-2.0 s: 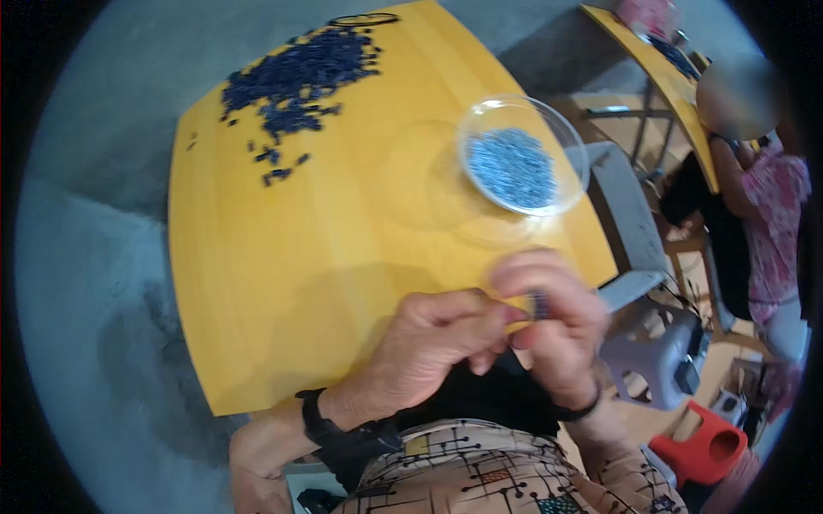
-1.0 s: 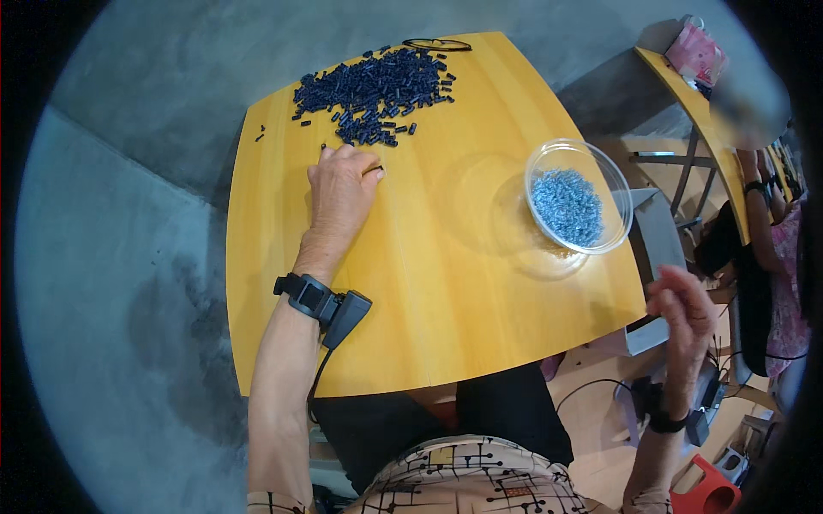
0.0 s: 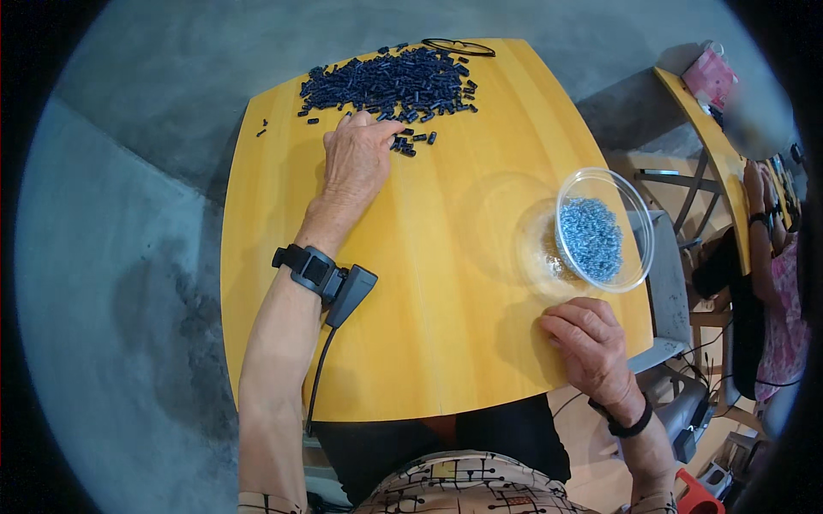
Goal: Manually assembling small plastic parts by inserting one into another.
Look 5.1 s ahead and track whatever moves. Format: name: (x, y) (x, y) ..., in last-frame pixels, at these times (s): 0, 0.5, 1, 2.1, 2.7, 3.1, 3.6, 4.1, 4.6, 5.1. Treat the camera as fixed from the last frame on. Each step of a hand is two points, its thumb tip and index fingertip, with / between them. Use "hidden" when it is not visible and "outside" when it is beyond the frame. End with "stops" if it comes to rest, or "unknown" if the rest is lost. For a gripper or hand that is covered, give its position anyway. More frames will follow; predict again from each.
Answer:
dark blue plastic sleeve: hidden hidden hidden (458, 278) (451, 276) (458, 278) (485, 314) (479, 305) (481, 311) (488, 313)
tiny translucent blue insert: hidden hidden hidden hidden hidden hidden (523, 323) (522, 316) (508, 312) (497, 311)
left hand: (389, 141)/(398, 127) (395, 143)/(400, 137) (388, 147)/(388, 138) (457, 288)/(458, 270) (451, 285)/(451, 272) (458, 287)/(459, 270) (480, 323)/(487, 304) (475, 317)/(484, 295) (478, 327)/(483, 302) (481, 329)/(481, 310)
right hand: (559, 342)/(551, 321) (561, 339)/(552, 320) (558, 340)/(550, 322) (578, 234)/(573, 217) (592, 226)/(584, 211) (605, 229)/(597, 206) (537, 319)/(518, 311) (532, 311)/(511, 305) (520, 311)/(509, 298) (504, 313)/(501, 300)

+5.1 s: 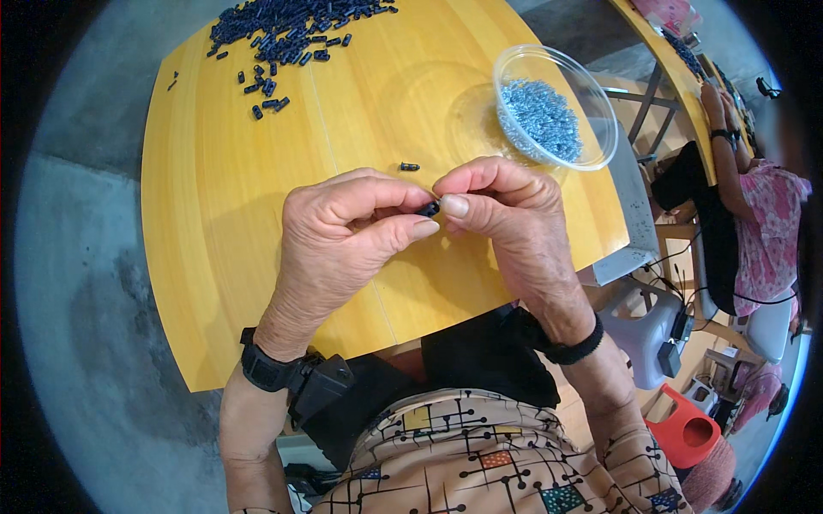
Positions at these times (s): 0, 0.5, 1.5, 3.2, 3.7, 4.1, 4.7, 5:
dark blue plastic sleeve: (428, 208) (432, 208) (434, 215) (446, 225) (450, 243) (456, 238) (454, 235) (449, 239)
tiny translucent blue insert: (438, 202) hidden hidden hidden hidden (464, 241) hidden hidden
left hand: (424, 230)/(418, 205) (424, 221)/(419, 203) (430, 225)/(427, 213) (429, 230)/(431, 219) (441, 248)/(444, 233) (443, 244)/(446, 235) (439, 238)/(447, 224) (436, 247)/(444, 232)
right hand: (448, 201)/(441, 188) (445, 208)/(442, 193) (444, 218)/(449, 208) (460, 225)/(459, 219) (454, 243)/(445, 224) (462, 218)/(447, 226) (465, 222)/(448, 214) (454, 229)/(445, 220)

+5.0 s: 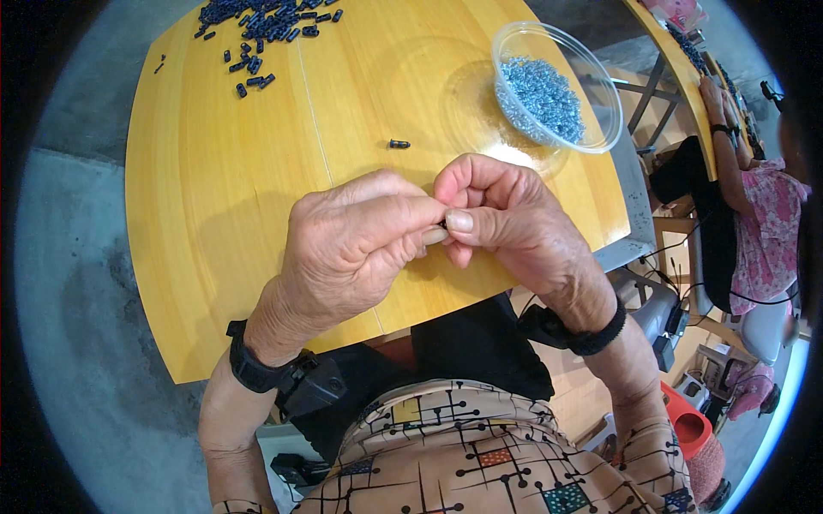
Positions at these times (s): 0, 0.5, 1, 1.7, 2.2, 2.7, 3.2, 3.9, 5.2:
dark blue plastic sleeve: (442, 222) (384, 163) (392, 158) (415, 197) (423, 205) (426, 211) (427, 212) (429, 220) (436, 229)
dark blue plastic plug: (400, 144) (400, 144) (422, 162) (459, 196) (443, 209) (441, 213) (440, 214) (439, 224) (451, 235)
left hand: (428, 230)/(437, 214) (378, 175)/(382, 160) (374, 167)/(380, 154) (407, 202)/(407, 186) (413, 210)/(416, 193) (410, 218)/(417, 199) (412, 219)/(411, 201) (414, 223)/(413, 205) (423, 229)/(427, 175)
right hand: (448, 211)/(438, 201) (436, 161)/(439, 149) (408, 155)/(413, 143) (475, 195)/(459, 185) (457, 210)/(446, 197) (449, 216)/(445, 203) (449, 223)/(446, 207) (440, 232)/(444, 216) (452, 248)/(438, 208)

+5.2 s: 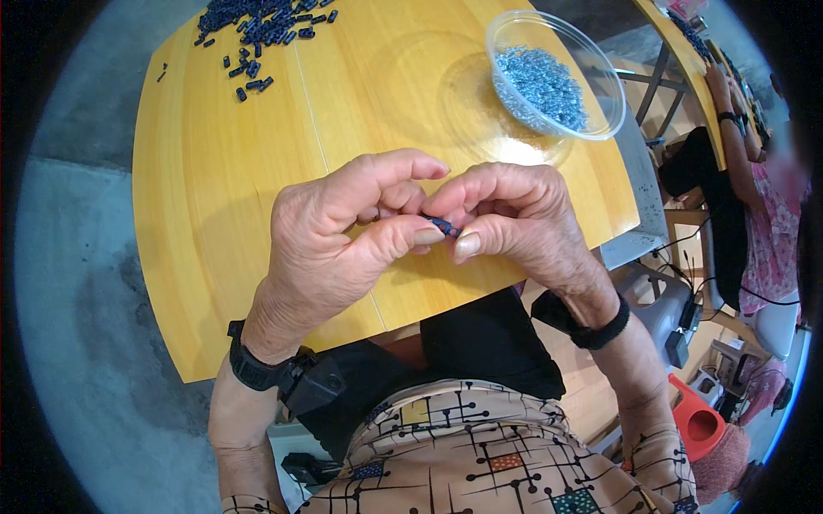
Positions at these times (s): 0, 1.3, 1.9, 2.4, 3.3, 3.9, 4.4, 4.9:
dark blue plastic sleeve: (436, 224) (459, 261) (456, 250) (452, 227) hidden hidden hidden hidden
dark blue plastic plug: (450, 230) (475, 266) (471, 253) (463, 230) hidden hidden hidden hidden
left hand: (424, 224)/(426, 169) (455, 276)/(448, 248) (445, 265)/(444, 239) (417, 237)/(443, 211) (413, 248)/(448, 219) (418, 224)/(440, 190) (432, 223)/(449, 183) (436, 234)/(443, 192)
right hand: (453, 243)/(437, 203) (469, 288)/(421, 204) (459, 273)/(414, 201) (459, 244)/(423, 222) (453, 241)/(416, 217) (447, 217)/(415, 210) (444, 221)/(423, 221) (440, 225)/(423, 227)

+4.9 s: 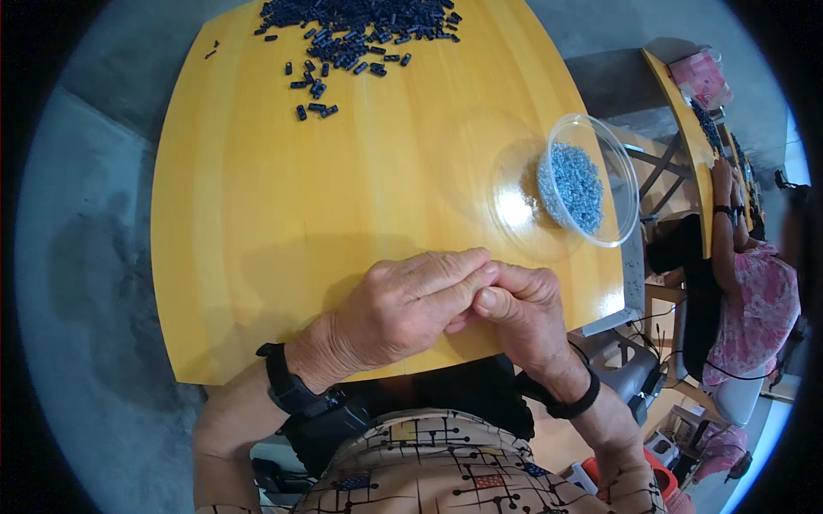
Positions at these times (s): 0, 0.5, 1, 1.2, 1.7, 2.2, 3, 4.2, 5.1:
left hand: (468, 300)/(484, 270) (461, 289)/(478, 266) (448, 280)/(475, 259) (453, 280)/(485, 262) (461, 286)/(485, 264) (457, 290)/(482, 265) (462, 294)/(483, 273) (442, 346)/(440, 326) (430, 342)/(431, 332)
right hand: (474, 295)/(456, 291) (468, 288)/(450, 282) (466, 282)/(449, 275) (470, 310)/(454, 275) (474, 302)/(457, 273) (474, 299)/(450, 281) (472, 294)/(451, 284) (655, 275)/(657, 255) (498, 291)/(490, 267)

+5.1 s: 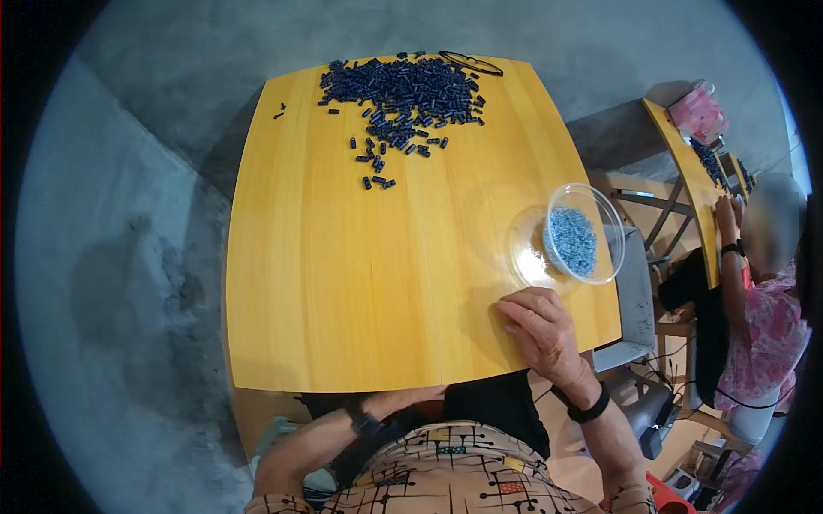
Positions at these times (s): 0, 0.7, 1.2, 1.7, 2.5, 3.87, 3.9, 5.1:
dark blue plastic sleeve: (388, 184) (388, 184) (388, 184) (388, 184) (391, 181) (474, 253) (474, 253) (465, 253)
left hand: (458, 370)/(459, 363) (367, 149)/(380, 130) (364, 154)/(377, 141) (378, 147)/(376, 146) (386, 188)/(385, 178) (471, 260)/(473, 253) (470, 259)/(472, 253) (457, 257)/(460, 250)
right hand: (514, 325)/(507, 305) (513, 329)/(507, 305) (514, 329)/(507, 305) (514, 330)/(507, 306) (518, 323)/(512, 305) (595, 261)/(595, 247) (596, 256)/(594, 244) (583, 228)/(577, 234)

